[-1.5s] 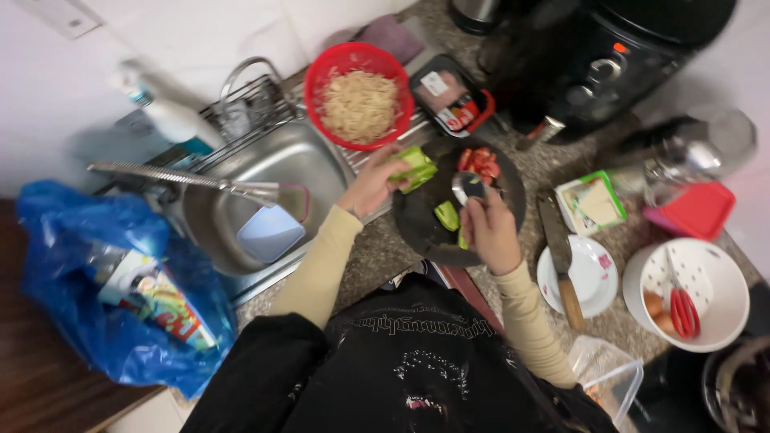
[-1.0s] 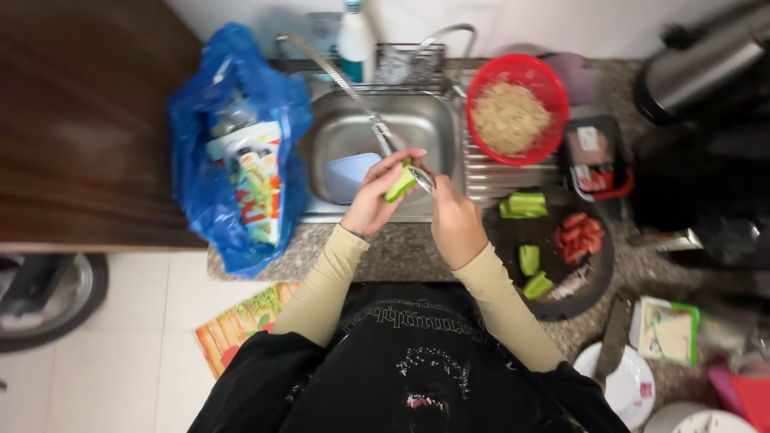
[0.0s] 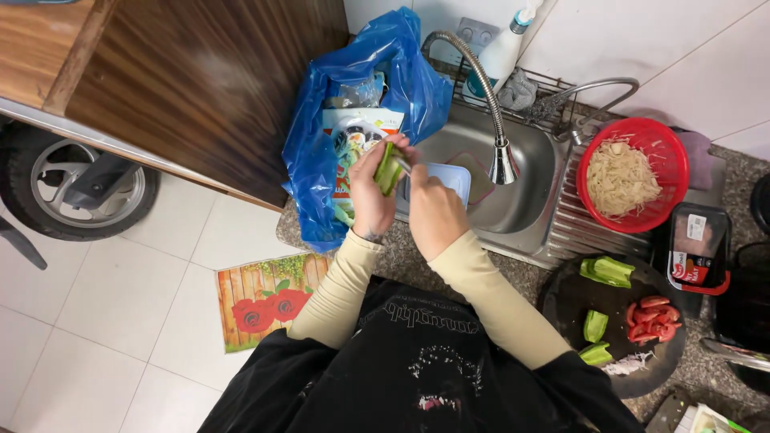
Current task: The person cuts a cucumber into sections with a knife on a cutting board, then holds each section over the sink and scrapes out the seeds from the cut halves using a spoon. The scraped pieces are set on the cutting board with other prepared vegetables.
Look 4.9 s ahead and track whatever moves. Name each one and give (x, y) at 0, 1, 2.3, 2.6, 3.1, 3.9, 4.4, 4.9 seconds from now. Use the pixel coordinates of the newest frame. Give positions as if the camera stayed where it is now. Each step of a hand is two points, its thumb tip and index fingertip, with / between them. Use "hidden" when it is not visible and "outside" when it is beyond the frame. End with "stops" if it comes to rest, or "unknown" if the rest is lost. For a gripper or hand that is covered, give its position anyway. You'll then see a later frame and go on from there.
metal spoon: (403, 165) (398, 180) (630, 426) (639, 405) (588, 237) (397, 173) (359, 176) (362, 188)
short halved cucumber section: (389, 170) (392, 159) (578, 306) stops
halved cucumber section: (614, 268) (614, 268) (614, 268) (617, 260) (542, 200) (387, 177) (351, 176) (343, 183)
left hand: (378, 143)/(398, 135) (383, 137)/(403, 134) (617, 263)/(621, 251) (611, 257)/(605, 247) (535, 208)/(550, 204) (370, 152)/(390, 148) (321, 158)/(351, 152) (318, 173)/(344, 166)
right hand: (420, 189)/(419, 176) (419, 196)/(413, 189) (626, 420)/(622, 418) (631, 399)/(627, 394) (585, 251)/(587, 245) (417, 190)/(413, 178) (380, 192)/(378, 181) (383, 209)/(382, 193)

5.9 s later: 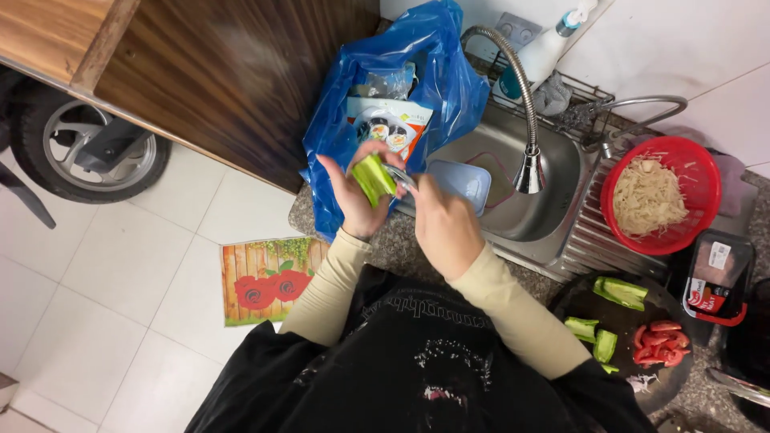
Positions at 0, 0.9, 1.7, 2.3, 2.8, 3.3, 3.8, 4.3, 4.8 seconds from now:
metal spoon: (402, 179) (381, 191) (395, 183) (386, 191) (402, 181) (399, 171) (397, 178) (380, 183) (372, 182)
left hand: (318, 159)/(384, 151) (334, 174)/(383, 174) (351, 142)/(407, 151) (341, 176)/(387, 175) (328, 150)/(384, 125) (357, 137)/(408, 149) (369, 154)/(393, 147) (338, 142)/(375, 124) (332, 155)/(354, 128)
right hand: (413, 196)/(414, 190) (389, 202)/(395, 199) (421, 197)/(420, 188) (388, 195)/(388, 194) (422, 181)/(406, 184) (400, 193)/(395, 170) (405, 215)/(385, 178) (387, 199)/(397, 186) (387, 212)/(390, 206)

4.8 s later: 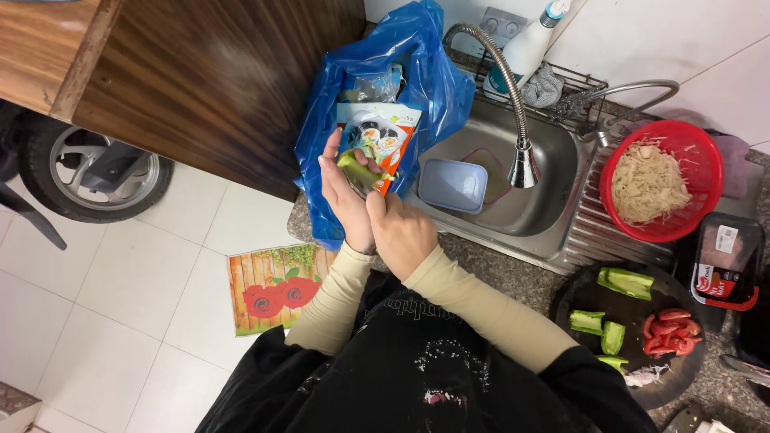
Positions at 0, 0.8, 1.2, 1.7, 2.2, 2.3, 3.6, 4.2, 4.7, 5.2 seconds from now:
metal spoon: (362, 184) (409, 169) (384, 169) (386, 170) (387, 169) (386, 170) (427, 162) (414, 169) (413, 167) (411, 185)
halved cucumber section: (356, 168) (374, 173) (376, 179) (376, 181) (377, 180) (377, 179) (380, 177) (361, 159) (382, 164) (385, 174)
left hand: (320, 160)/(341, 132) (348, 145)/(353, 118) (352, 160)/(370, 132) (349, 160)/(375, 144) (351, 159)/(376, 144) (350, 160)/(376, 144) (387, 185)/(373, 112) (338, 150)/(372, 118) (388, 151)/(411, 135) (398, 162)/(415, 155)
right hand: (378, 213)/(381, 207) (423, 179)/(435, 138) (399, 187)/(399, 170) (398, 189)/(398, 173) (400, 190)/(401, 172) (400, 190)/(400, 172) (402, 186)/(408, 158) (435, 178)/(431, 173) (443, 187)/(443, 180) (425, 184)/(434, 195)

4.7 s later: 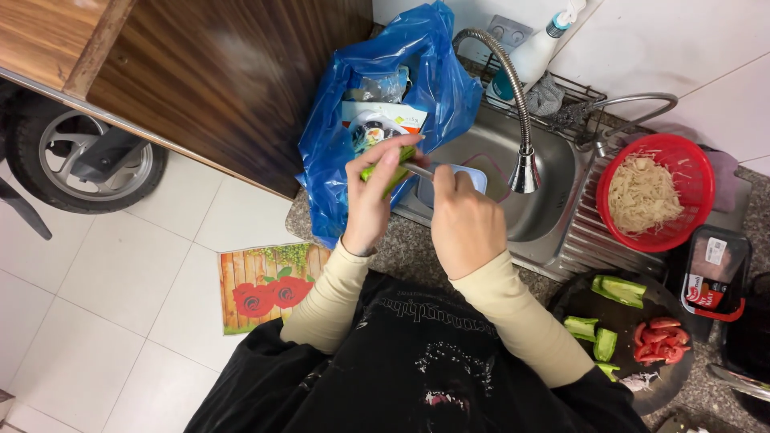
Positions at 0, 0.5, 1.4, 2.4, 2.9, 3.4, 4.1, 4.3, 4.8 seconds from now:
metal spoon: (417, 170) (414, 188) (412, 171) (410, 196) (408, 197) (404, 199) (407, 201) (406, 197) (404, 175)
halved cucumber section: (387, 166) (389, 177) (383, 163) (398, 189) (398, 190) (394, 192) (398, 196) (391, 193) (375, 162)
left hand: (394, 154)/(417, 138) (402, 164)/(419, 158) (344, 143)/(400, 135) (384, 152)/(419, 180) (387, 156)/(417, 179) (385, 156)/(415, 182) (390, 169)/(419, 185) (372, 171)/(409, 173) (326, 156)/(380, 123)
right hand: (447, 191)/(447, 184) (428, 188)/(437, 199) (423, 176)/(431, 180) (415, 200)/(427, 212) (411, 203)/(425, 215) (405, 204)/(419, 215) (409, 210)/(422, 222) (404, 211)/(418, 225) (414, 176)/(417, 189)

